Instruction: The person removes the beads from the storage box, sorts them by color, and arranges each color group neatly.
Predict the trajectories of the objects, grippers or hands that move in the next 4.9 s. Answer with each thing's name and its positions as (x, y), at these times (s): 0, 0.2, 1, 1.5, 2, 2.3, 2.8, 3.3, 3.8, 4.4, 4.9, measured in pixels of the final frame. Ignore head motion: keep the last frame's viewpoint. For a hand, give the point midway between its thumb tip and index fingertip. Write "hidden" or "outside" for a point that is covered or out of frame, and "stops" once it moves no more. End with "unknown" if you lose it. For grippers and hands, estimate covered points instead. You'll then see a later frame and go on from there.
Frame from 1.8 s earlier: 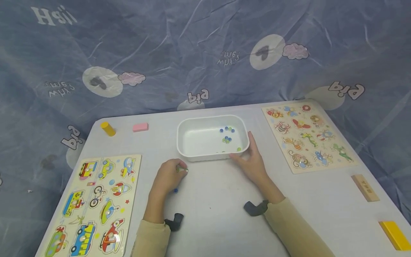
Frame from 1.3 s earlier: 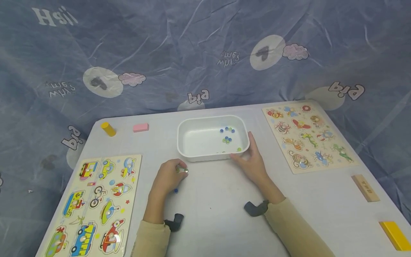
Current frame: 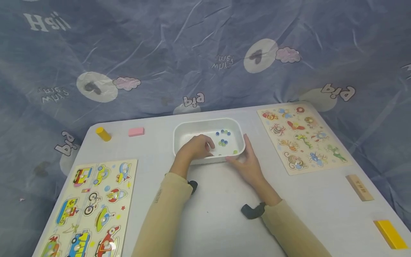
green glass bead: hidden hidden hidden (217, 138) (203, 138) (183, 149) (187, 168) (190, 173) (191, 174) stops
left hand: (217, 152) (218, 154) (217, 157) (223, 140) (210, 140) (189, 151) (191, 168) (196, 174) (196, 175) (195, 175) (182, 175)

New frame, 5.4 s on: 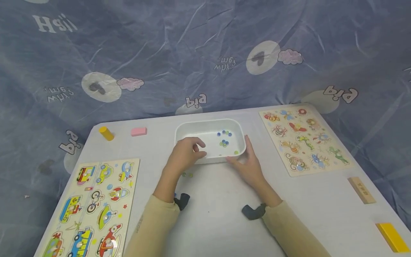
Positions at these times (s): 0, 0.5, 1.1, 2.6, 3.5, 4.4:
blue glass bead: hidden hidden hidden (214, 136) (181, 180) (184, 190)
left hand: (209, 150) (220, 153) (223, 156) (219, 139) (186, 182) (189, 192)

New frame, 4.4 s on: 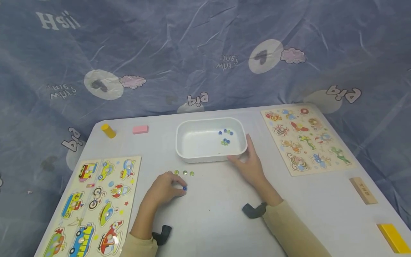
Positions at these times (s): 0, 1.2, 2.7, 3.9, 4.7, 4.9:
green glass bead: hidden hidden hidden (216, 133) (198, 161) (198, 166)
left hand: (190, 190) (207, 153) (222, 156) (221, 135) (203, 163) (204, 167)

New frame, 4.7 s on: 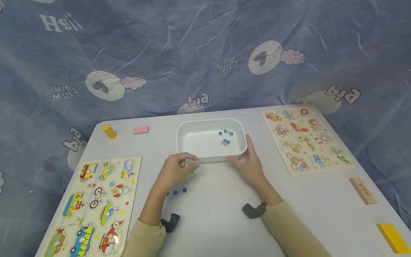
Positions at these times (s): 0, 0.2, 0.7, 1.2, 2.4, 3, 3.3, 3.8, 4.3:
green glass bead: (198, 161) (199, 166) (200, 170) (202, 172) stops
left hand: (203, 163) (204, 166) (205, 170) (207, 173) (200, 159) (207, 148) (208, 152) (206, 154) (209, 156)

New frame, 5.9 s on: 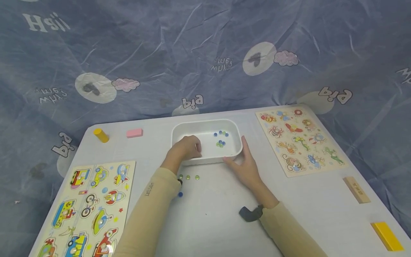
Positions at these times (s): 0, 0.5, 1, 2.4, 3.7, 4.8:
blue glass bead: hidden hidden (205, 144) (189, 190) stops
left hand: (204, 154) (215, 145) (212, 147) (197, 192) (193, 175) (209, 155)

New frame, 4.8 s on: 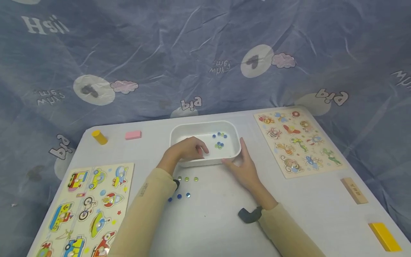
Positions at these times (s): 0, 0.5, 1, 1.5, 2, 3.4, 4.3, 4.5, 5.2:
blue glass bead: hidden hidden hidden hidden hidden (193, 161) (198, 192) (198, 193) (197, 195)
left hand: (208, 156) (218, 157) (221, 157) (213, 159) (216, 159) (199, 162) (203, 194) (203, 195) (203, 171)

